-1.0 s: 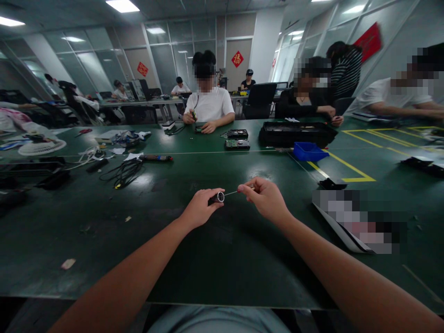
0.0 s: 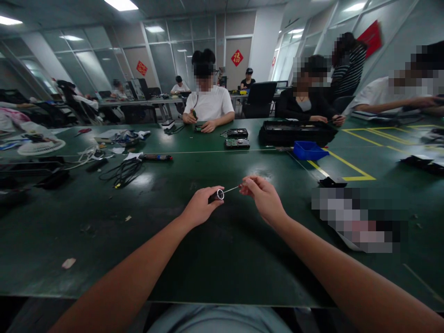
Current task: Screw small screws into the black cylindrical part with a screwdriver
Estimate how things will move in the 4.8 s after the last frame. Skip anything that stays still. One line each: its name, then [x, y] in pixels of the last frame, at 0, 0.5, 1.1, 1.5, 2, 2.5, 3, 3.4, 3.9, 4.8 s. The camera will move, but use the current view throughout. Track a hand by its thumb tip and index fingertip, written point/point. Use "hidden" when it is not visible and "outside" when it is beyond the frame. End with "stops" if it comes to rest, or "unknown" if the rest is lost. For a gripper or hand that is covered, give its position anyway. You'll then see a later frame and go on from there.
small screwdriver with red handle: [241, 186] [247, 184] [244, 187] [243, 188] [248, 184] [247, 184] [244, 185] [244, 186] [248, 185] [259, 174]
black cylindrical part with silver rim: [216, 196] [220, 194] [219, 196] [218, 195] [221, 195] [221, 196] [219, 196] [219, 196] [220, 195] [236, 204]
left hand: [222, 201]/[225, 188] [225, 201]/[229, 188] [224, 202]/[227, 187] [223, 201]/[225, 188] [226, 201]/[230, 189] [226, 201]/[229, 188] [225, 202]/[227, 188] [224, 202]/[226, 190] [224, 201]/[227, 188] [241, 207]/[242, 203]
right hand: [245, 179]/[243, 181] [253, 174]/[249, 180] [244, 180]/[247, 187] [246, 181]/[243, 178] [252, 174]/[250, 182] [250, 175]/[247, 180] [245, 179]/[246, 185] [246, 179]/[244, 183] [253, 175]/[251, 181] [272, 165]/[266, 170]

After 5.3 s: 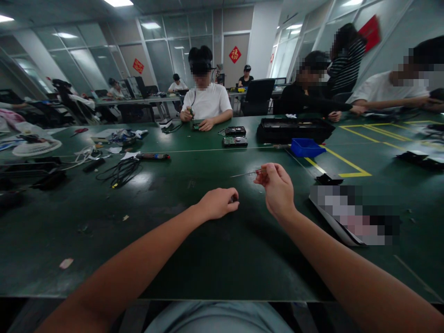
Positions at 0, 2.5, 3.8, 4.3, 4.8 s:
right hand: [269, 164]/[262, 168] [261, 166]/[255, 171] [261, 166]/[255, 171] [260, 166]/[255, 171] [255, 167]/[250, 171]

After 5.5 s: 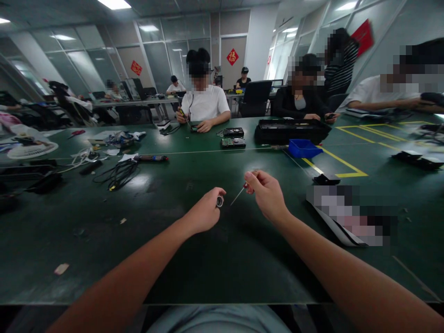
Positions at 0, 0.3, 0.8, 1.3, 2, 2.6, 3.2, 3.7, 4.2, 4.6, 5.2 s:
black cylindrical part with silver rim: [219, 202] [212, 199] [212, 195] stops
left hand: [218, 208]/[226, 195] [214, 203]/[221, 196] [217, 200]/[220, 189] stops
right hand: [247, 173]/[246, 184] [241, 178]/[238, 181] [241, 178]/[238, 181] [238, 180]/[243, 189] [240, 184]/[235, 181] [240, 184]/[234, 183] [240, 182]/[235, 181] [242, 183]/[239, 179] [246, 174]/[244, 182] [247, 174]/[243, 179] [238, 185]/[238, 187]

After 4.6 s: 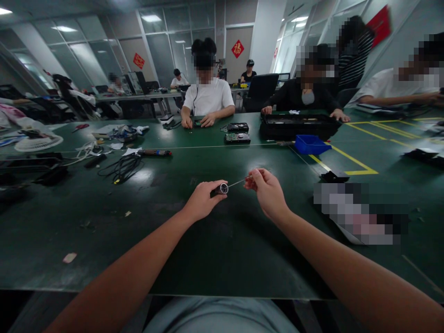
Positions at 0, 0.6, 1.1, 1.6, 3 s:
right hand: [252, 169]/[248, 174] [243, 180]/[243, 182] [247, 178]/[239, 176] [246, 178]/[241, 173] [255, 167]/[250, 173]

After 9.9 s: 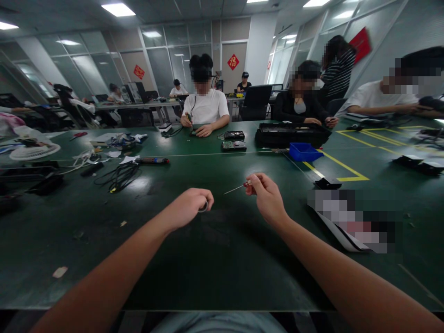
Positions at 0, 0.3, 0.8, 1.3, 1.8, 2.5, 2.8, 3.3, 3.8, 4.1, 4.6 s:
small screwdriver with red handle: [246, 184] [244, 184] [240, 190] [234, 191] [235, 194] [237, 194] [236, 196] [241, 190] [239, 190] [239, 192] [237, 194]
black cylindrical part with silver rim: [203, 205] [218, 213] [211, 200] stops
left hand: [204, 205]/[208, 210] [220, 218]/[224, 215] [215, 206]/[218, 196] [216, 205]/[218, 193] stops
right hand: [251, 175]/[247, 180] [248, 178]/[245, 179] [242, 182]/[240, 185] [236, 187]/[235, 187] [234, 190]/[242, 198] [239, 188]/[233, 188] [239, 189]/[232, 188] [246, 178]/[243, 186] [243, 180]/[240, 185] [238, 183]/[242, 194] [241, 185]/[235, 191]

